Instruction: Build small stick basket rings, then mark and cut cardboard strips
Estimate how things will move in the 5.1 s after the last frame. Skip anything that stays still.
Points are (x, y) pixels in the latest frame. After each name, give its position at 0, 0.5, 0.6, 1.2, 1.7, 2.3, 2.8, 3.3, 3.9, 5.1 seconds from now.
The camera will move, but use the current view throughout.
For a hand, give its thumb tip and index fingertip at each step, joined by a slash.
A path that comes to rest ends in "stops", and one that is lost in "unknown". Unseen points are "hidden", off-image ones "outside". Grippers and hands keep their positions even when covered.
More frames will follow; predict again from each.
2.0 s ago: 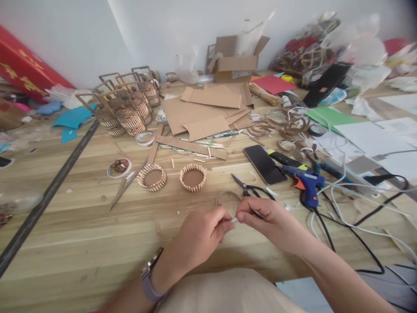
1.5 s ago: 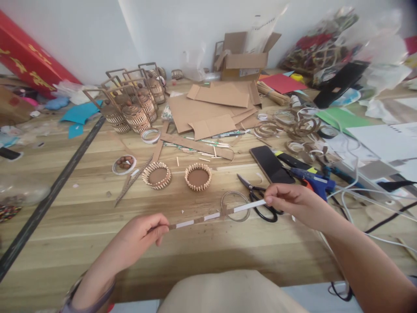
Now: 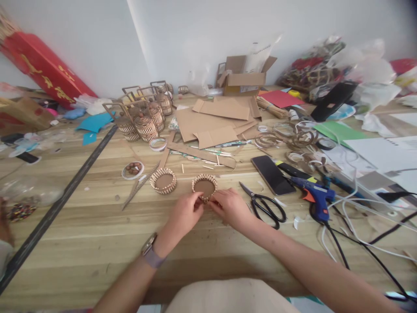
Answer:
thin cardboard strip with tape patches: (205, 197) (212, 175) (218, 177) (198, 203) (200, 205) (207, 205) (209, 210) (210, 212) (210, 211) (205, 214)
left hand: (200, 204)/(204, 195) (192, 193)/(198, 181) (191, 194)/(195, 181) (216, 206)/(213, 211) (208, 205)/(201, 218) (214, 208)/(213, 221) (214, 215)/(217, 226) (215, 217)/(218, 228) (217, 214)/(218, 229) (208, 213)/(209, 226)
right hand: (209, 202)/(212, 206) (219, 190)/(220, 196) (229, 183)/(228, 189) (230, 215)/(234, 225) (241, 208)/(245, 216) (221, 206)/(220, 212) (224, 209)/(220, 213) (225, 211)/(222, 216) (227, 210)/(225, 223) (355, 171)/(357, 166)

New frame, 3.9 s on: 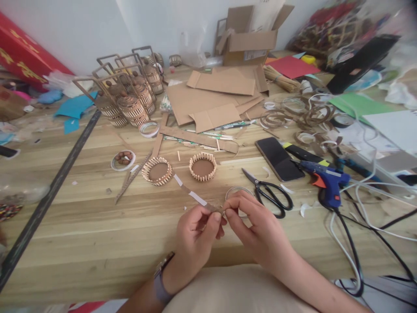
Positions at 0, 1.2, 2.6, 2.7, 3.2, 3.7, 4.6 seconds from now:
thin cardboard strip with tape patches: (210, 207) (204, 209) (223, 195) (222, 193) (220, 211) (221, 218) (216, 216)
left hand: (219, 211)/(219, 227) (208, 209)/(209, 221) (215, 215)/(221, 222) (215, 216)/(222, 225) (219, 221)/(224, 232) (220, 228)/(227, 239) (217, 227)/(227, 239)
right hand: (230, 206)/(228, 221) (386, 153)/(388, 146) (233, 214)/(227, 218) (229, 216)/(223, 220) (232, 218)/(228, 223) (236, 221)/(230, 229) (238, 219)/(229, 228)

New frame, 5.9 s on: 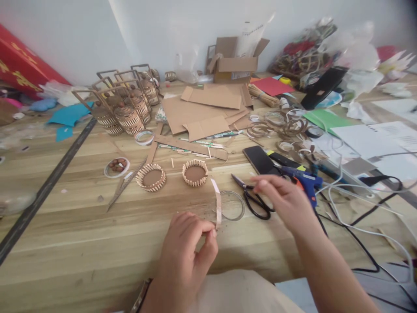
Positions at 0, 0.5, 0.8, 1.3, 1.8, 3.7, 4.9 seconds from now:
thin cardboard strip with tape patches: (219, 211) (226, 212) (225, 210) (217, 208) (211, 212) (221, 213) (221, 225)
left hand: (206, 228)/(211, 241) (199, 228)/(209, 237) (206, 220)/(217, 212) (205, 214)/(214, 222) (211, 220)/(220, 229) (202, 226)/(212, 236) (206, 224)/(216, 236)
right hand: (264, 178)/(257, 181) (230, 196)/(235, 208) (224, 209)/(229, 220) (226, 215)/(218, 220) (226, 218)/(218, 226) (284, 168)/(287, 163) (225, 215)/(228, 221)

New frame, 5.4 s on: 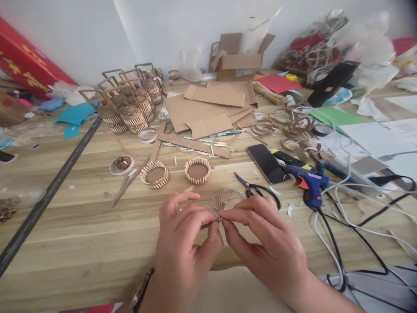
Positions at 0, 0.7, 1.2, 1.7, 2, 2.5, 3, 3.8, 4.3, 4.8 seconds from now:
thin cardboard strip with tape patches: (217, 216) (219, 214) (221, 217) (198, 196) (216, 230) (270, 227) (282, 209) (252, 226) (233, 241) (236, 250)
round stick basket ring with cardboard base: (197, 170) (197, 170) (197, 170) (197, 170) (197, 170) (197, 170) (201, 180) (214, 236) (226, 255) (224, 267)
left hand: (207, 218)/(218, 227) (208, 222)/(218, 231) (204, 222)/(214, 230) (187, 207)/(193, 213) (202, 238)/(186, 247) (237, 205)/(237, 208) (200, 172)/(196, 181) (186, 222)/(189, 226) (230, 250)/(222, 251) (218, 262)/(223, 261)
right hand: (229, 214)/(222, 220) (232, 217)/(219, 222) (253, 192)/(251, 198) (345, 154)/(338, 151) (246, 200)/(235, 193) (271, 218)/(263, 226) (272, 209)/(274, 210) (245, 227)/(247, 227) (232, 249)/(236, 247) (234, 246)/(249, 255)

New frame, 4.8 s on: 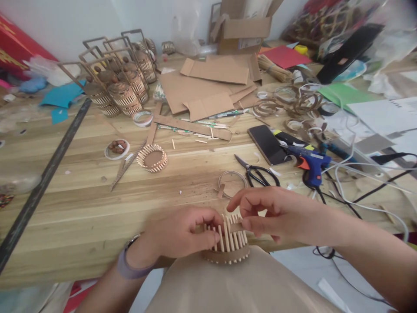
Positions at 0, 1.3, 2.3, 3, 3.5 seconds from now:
thin cardboard strip with tape patches: (237, 226) (242, 237) (242, 226) (249, 224) (245, 226)
round stick basket ring with cardboard base: (225, 241) (234, 244) (232, 226) (229, 225) (228, 228)
left hand: (218, 237)/(223, 236) (241, 238)/(215, 256) (244, 226)/(227, 246) (231, 231)/(214, 247) (236, 236)/(220, 254)
right hand: (235, 222)/(249, 230) (245, 231)/(250, 241) (241, 219)/(233, 222) (246, 220)/(244, 223) (245, 221)/(247, 236)

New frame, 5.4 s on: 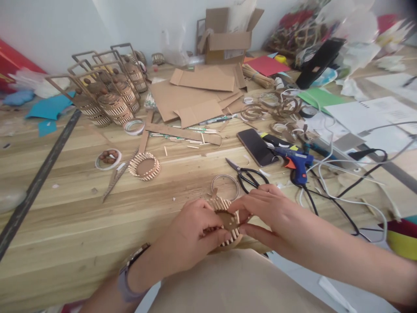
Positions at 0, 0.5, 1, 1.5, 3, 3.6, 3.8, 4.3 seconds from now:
thin cardboard strip with tape patches: (238, 226) (240, 225) (236, 230) (250, 225) (237, 228) (244, 229) (244, 223) (228, 223)
round stick basket ring with cardboard base: (223, 223) (223, 227) (223, 224) (215, 219) (220, 226) (219, 218) (214, 216) (211, 224)
left hand: (240, 230)/(219, 249) (230, 242)/(214, 257) (232, 237)/(229, 246) (223, 231)/(220, 247) (227, 246)/(217, 262) (223, 229)/(222, 245) (218, 229)/(216, 246) (212, 245)/(206, 256)
right hand: (239, 222)/(232, 226) (240, 222)/(234, 227) (235, 223)/(233, 235) (244, 217)/(233, 217) (240, 220)/(240, 235) (243, 226)/(236, 216) (250, 217)/(247, 216) (234, 214)/(227, 224)

